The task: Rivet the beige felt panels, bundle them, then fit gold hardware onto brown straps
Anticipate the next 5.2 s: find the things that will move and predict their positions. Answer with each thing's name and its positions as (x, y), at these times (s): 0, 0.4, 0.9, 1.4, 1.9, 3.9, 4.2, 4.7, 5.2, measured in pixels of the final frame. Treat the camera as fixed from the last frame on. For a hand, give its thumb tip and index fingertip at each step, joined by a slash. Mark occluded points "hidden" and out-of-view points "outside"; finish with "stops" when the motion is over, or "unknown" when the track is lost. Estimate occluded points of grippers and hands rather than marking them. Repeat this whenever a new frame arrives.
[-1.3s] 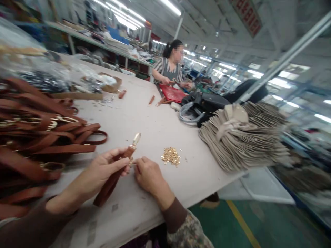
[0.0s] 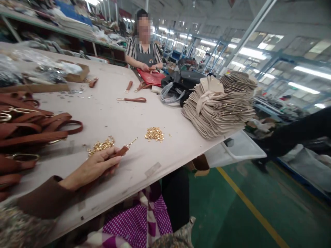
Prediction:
brown strap with gold clasp: (118, 154) (106, 159) (90, 166) (39, 148) (65, 156) (118, 155) (111, 164) (114, 161) (116, 157)

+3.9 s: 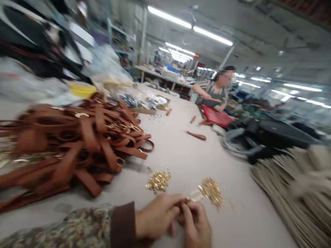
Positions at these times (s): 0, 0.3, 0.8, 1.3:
brown strap with gold clasp: (178, 204) (170, 211) (173, 209) (178, 208)
left hand: (178, 206)/(183, 205) (185, 205)/(187, 196) unknown
right hand: (183, 202)/(180, 210) (216, 214)/(213, 212) unknown

